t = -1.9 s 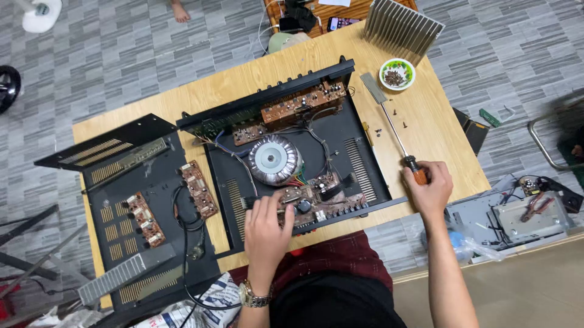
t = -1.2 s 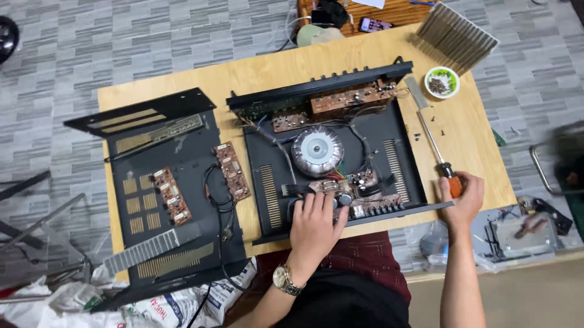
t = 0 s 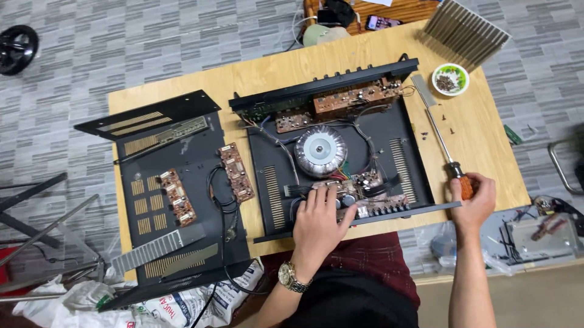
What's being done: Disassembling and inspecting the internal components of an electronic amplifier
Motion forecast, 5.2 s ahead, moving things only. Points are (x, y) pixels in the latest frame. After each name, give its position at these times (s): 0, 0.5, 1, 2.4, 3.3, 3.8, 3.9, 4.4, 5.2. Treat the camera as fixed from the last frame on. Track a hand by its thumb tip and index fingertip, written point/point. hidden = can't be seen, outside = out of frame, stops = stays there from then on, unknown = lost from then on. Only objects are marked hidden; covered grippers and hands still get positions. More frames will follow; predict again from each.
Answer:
left hand: (356, 206)/(334, 187) (353, 206)/(337, 189) (325, 202)/(324, 187) (317, 204)/(318, 197) (322, 203)/(327, 199) (303, 216)/(302, 208) (290, 219)/(286, 210) (293, 206)/(279, 189) (301, 197)/(295, 186)
right hand: (457, 181)/(469, 177) (450, 181)/(468, 174) (515, 179)/(521, 175) (345, 198)/(346, 197) (328, 210)/(329, 202) (352, 189)/(352, 181) (349, 188)/(349, 184) (324, 191)/(326, 189) (320, 200)/(323, 193)

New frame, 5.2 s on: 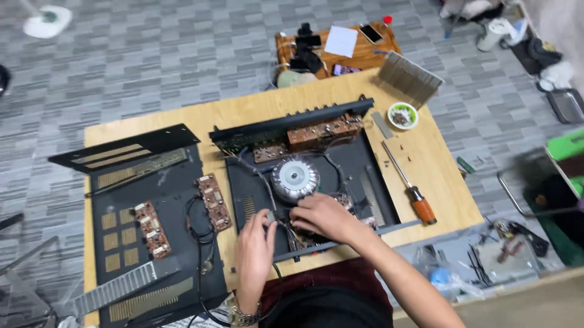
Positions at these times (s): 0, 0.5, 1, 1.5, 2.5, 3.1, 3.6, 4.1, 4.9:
open black amplifier chassis: (304, 182) (304, 182) (304, 182) (304, 182) (304, 182) (306, 182) (307, 184) (303, 176) (284, 158)
left hand: (274, 223)/(268, 212) (279, 220)/(272, 204) (290, 226)/(288, 221) (284, 230)/(288, 224) (296, 236)/(287, 242) (311, 256)/(293, 248) (311, 257)/(295, 249) (309, 245)/(293, 239) (275, 223)/(285, 210)
right hand: (292, 224)/(295, 218) (291, 223)/(293, 215) (295, 220)/(294, 216) (292, 225)/(291, 222) (353, 207)/(354, 205) (344, 262)/(354, 232) (364, 233)/(360, 234) (349, 225)/(354, 224) (339, 212)/(352, 196)

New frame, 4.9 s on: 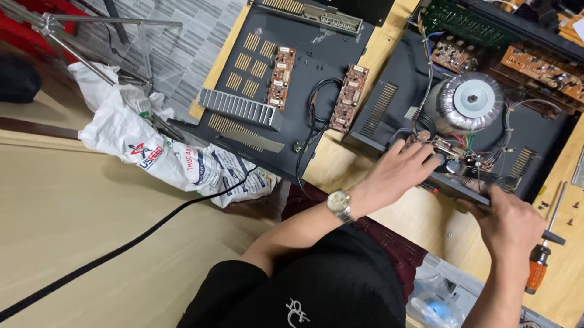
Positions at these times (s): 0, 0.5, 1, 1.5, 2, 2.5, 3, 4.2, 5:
long brown circuit board: (349, 97) (349, 97) (348, 100) (283, 32) (250, 64) (257, 63) stops
small white-handled brush: (531, 216) (531, 216) (531, 216) (531, 216) (531, 216) (531, 216) (531, 216) (531, 216) outside
left hand: (408, 165)/(433, 162) (346, 79)/(331, 67) (362, 96)/(348, 70) (299, 31)/(284, 19) (264, 53)/(252, 48) (345, 25)/(334, 2) (468, 199)/(472, 186) (463, 188)/(461, 183) (438, 181)/(464, 185)
right hand: (458, 203)/(490, 203) (454, 200)/(489, 203) (455, 200)/(486, 195) (456, 199)/(479, 187) (464, 203)/(483, 191) outside (535, 253)/(561, 264) (503, 230)/(517, 238) (573, 272)/(572, 273)

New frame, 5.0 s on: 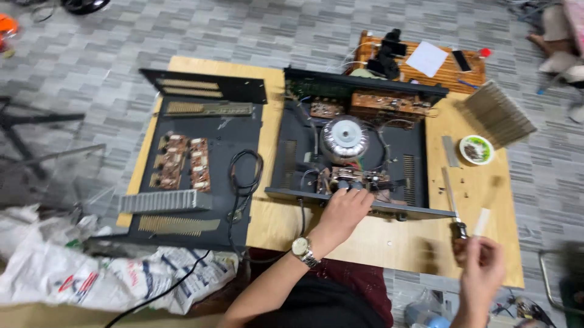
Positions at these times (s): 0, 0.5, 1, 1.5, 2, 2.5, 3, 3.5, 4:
long brown circuit board: (172, 162) (172, 162) (172, 162) (165, 156) (239, 125) (325, 193) (324, 208) stops
small white-handled brush: (483, 219) (430, 166) (393, 151) (395, 154) (399, 155) (395, 220) (351, 215) (356, 218) (361, 225)
left hand: (351, 207)/(368, 203) (273, 144)/(267, 145) (164, 162)/(158, 162) (158, 157)/(150, 152) (230, 134)/(217, 121) (305, 203)/(308, 195) (306, 218)/(303, 216) (320, 221)/(313, 210) (319, 219)/(313, 210)
right hand: (474, 240)/(476, 241) (438, 190)/(432, 186) (406, 172)/(406, 176) (405, 178)/(407, 178) (408, 180)/(409, 181) (419, 238)/(413, 233) (375, 233)/(372, 225) (372, 240)/(369, 228) (378, 247)/(374, 235)

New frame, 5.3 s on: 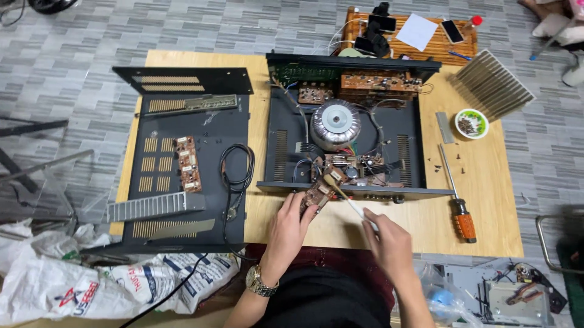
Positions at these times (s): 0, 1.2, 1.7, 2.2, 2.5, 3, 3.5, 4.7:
long brown circuit board: (321, 190) (319, 191) (322, 191) (327, 193) (327, 199) (327, 201) (325, 203) (319, 198)
small white-handled brush: (350, 201) (335, 192) (334, 195) (330, 211) (353, 201) (344, 200) (341, 211) (326, 186)
left hand: (315, 206)/(307, 195) (316, 207)/(308, 200) (320, 206)/(311, 204) (323, 207)/(315, 208) (329, 212)/(324, 203) (317, 202)/(316, 201) (315, 203)/(323, 202) (312, 205)/(312, 201)
right hand: (364, 223)/(365, 214) (334, 224)/(338, 201) (327, 230)/(336, 205) (330, 242)/(332, 218) (350, 234)/(357, 205) (343, 235)/(347, 207) (341, 244)/(346, 217) (328, 219)/(330, 192)

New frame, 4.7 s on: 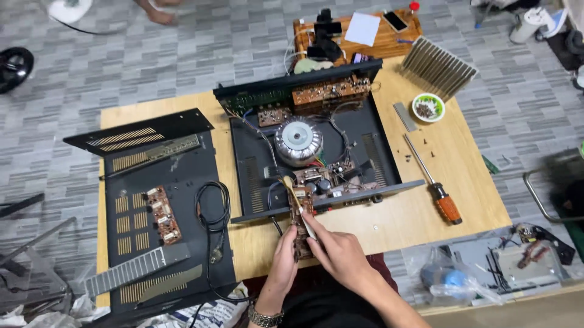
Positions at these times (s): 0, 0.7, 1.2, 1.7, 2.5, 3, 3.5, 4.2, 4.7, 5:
long brown circuit board: (300, 219) (301, 221) (304, 220) (302, 221) (300, 224) (291, 218) (305, 217) (310, 226) (308, 222) (306, 221)
small white-handled brush: (300, 209) (317, 203) (322, 208) (320, 211) (328, 223) (324, 223) (333, 212) (323, 211) (317, 206) (323, 205)
left hand: (294, 229)/(295, 222) (290, 224)/(310, 224) (289, 231)/(292, 228) (293, 226)/(308, 231) (290, 226)/(307, 225) (281, 221)/(291, 214) (291, 220)/(307, 212) (297, 229)/(317, 232) (296, 227)/(316, 223) (293, 224)/(313, 225)
right hand: (310, 241)/(305, 213) (327, 234)/(322, 208) (333, 239)/(325, 214) (333, 240)/(325, 217) (337, 252)/(332, 226) (330, 254)/(327, 228) (361, 234)/(338, 215) (361, 217)/(339, 209) (355, 216)/(348, 206) (363, 209)/(358, 207)

